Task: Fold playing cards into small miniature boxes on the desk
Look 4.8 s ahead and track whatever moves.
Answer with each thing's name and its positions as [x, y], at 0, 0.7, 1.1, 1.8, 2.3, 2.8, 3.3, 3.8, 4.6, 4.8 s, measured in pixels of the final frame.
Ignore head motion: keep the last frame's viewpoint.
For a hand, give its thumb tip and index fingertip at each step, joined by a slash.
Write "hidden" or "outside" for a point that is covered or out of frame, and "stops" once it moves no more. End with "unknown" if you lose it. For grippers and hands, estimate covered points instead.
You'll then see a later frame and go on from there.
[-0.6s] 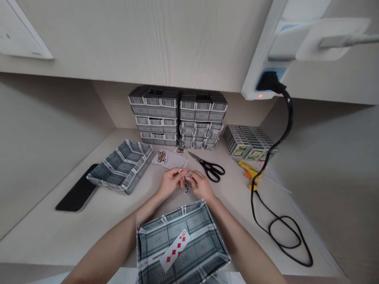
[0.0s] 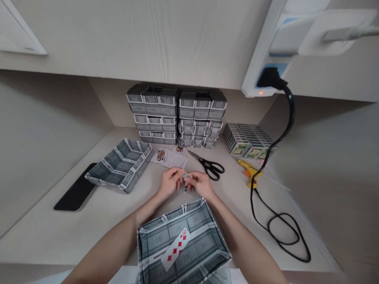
left hand: [184, 170]/[184, 177] [186, 172]/[179, 181] [186, 172]/[181, 182] [186, 171]/[183, 182] [190, 175]/[185, 185] [186, 168]/[183, 182] [187, 170]/[184, 184] [189, 171]/[186, 180] stops
right hand: [185, 179]/[185, 182] [182, 183]/[182, 180] [186, 180]/[183, 183] [185, 181]/[183, 185] [181, 186]/[185, 187] [182, 184]/[184, 184] [184, 181]/[185, 184] [185, 179]/[188, 183] [188, 175]/[191, 181] [188, 175]/[190, 181]

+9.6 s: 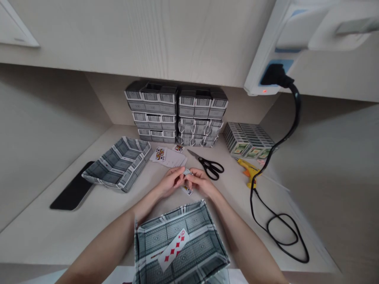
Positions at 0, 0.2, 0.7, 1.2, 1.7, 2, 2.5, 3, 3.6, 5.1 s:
cut playing card piece: [187, 172] [187, 173] [184, 173] [184, 174] [186, 175] [187, 176] [185, 171] [185, 172] [187, 170] [180, 163]
right hand: [187, 177]/[188, 180] [188, 178]/[188, 181] [189, 181]/[186, 182] [186, 179]/[187, 182] [191, 172]/[185, 181] [190, 173]/[185, 180] [190, 174]/[187, 175] [190, 175]/[187, 177] [189, 171]/[189, 175] [205, 169]/[216, 168]

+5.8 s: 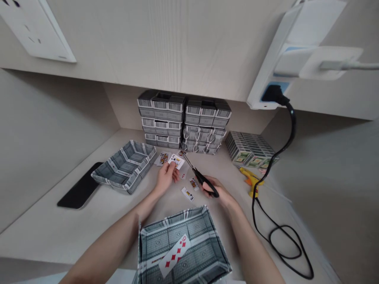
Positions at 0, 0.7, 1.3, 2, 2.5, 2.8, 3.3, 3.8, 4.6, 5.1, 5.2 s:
black-handled scissors: [201, 178] [198, 184] [197, 184] [196, 184] [196, 185] [195, 185] [196, 184] [195, 184] [195, 184] [210, 168] [211, 168]
cut playing card piece: [176, 161] [179, 165] [181, 165] [180, 165] [179, 165] [179, 165] [179, 165] [178, 165] [177, 168] [182, 169] [183, 169]
left hand: [176, 163]/[174, 169] [178, 165]/[177, 169] [179, 165]/[178, 170] [178, 165]/[177, 171] [178, 165]/[177, 171] [178, 165]/[177, 170] [177, 165]/[177, 170] [177, 165]/[176, 170] [178, 165]/[177, 171] [181, 168]/[181, 177] [182, 168]/[181, 177]
right hand: [202, 185]/[197, 182] [202, 186]/[193, 187] [201, 186]/[195, 191] [199, 187]/[195, 193] [198, 188]/[197, 194] [197, 190]/[197, 195] [196, 189]/[199, 195] [195, 190]/[191, 192] [194, 191]/[190, 190] [213, 178]/[215, 167] [214, 179]/[217, 168]

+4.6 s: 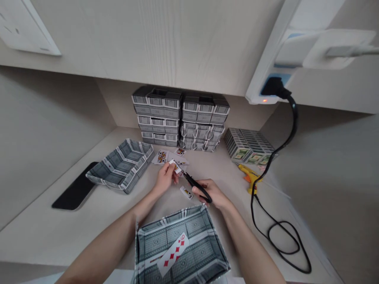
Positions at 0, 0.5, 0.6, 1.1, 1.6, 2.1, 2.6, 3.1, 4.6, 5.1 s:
black-handled scissors: [193, 182] [209, 166] [209, 166] [206, 167] [211, 171] stops
cut playing card piece: [175, 166] [180, 167] [181, 167] [185, 172] [188, 180] [189, 180] [191, 177] stops
left hand: [176, 164]/[175, 170] [179, 166]/[179, 175] [179, 167]/[180, 176] [186, 173]/[182, 181] [190, 182]/[189, 182] [188, 176]/[185, 180] [184, 171]/[181, 181] [184, 173]/[180, 183] [187, 182]/[191, 178] [187, 184]/[194, 180]
right hand: [192, 189]/[189, 188] [212, 176]/[214, 165] [213, 177]/[216, 165] [207, 176]/[205, 171] [190, 185]/[188, 189] [191, 180]/[190, 185] [195, 177]/[193, 182] [196, 176]/[192, 179] [194, 182]/[196, 177] [193, 183]/[193, 175]

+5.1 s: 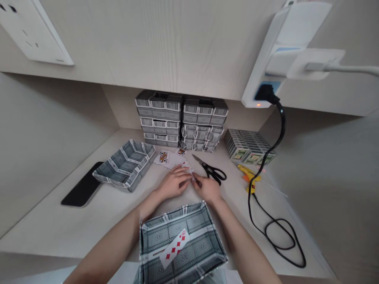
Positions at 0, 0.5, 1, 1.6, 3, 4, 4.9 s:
cut playing card piece: [192, 174] [197, 175] [199, 176] [191, 173] [186, 174] [190, 176] [190, 177]
left hand: [187, 183]/[194, 179] [184, 176]/[187, 172] [183, 175]/[186, 174] [186, 177]/[188, 175] [191, 184]/[189, 165] [192, 182]/[190, 176] [191, 178]/[188, 177]
right hand: [194, 182]/[193, 174] [194, 181]/[197, 175] [206, 173]/[202, 171] [194, 178]/[192, 170] [189, 182]/[188, 179] [193, 178]/[193, 174] [194, 178]/[194, 177]

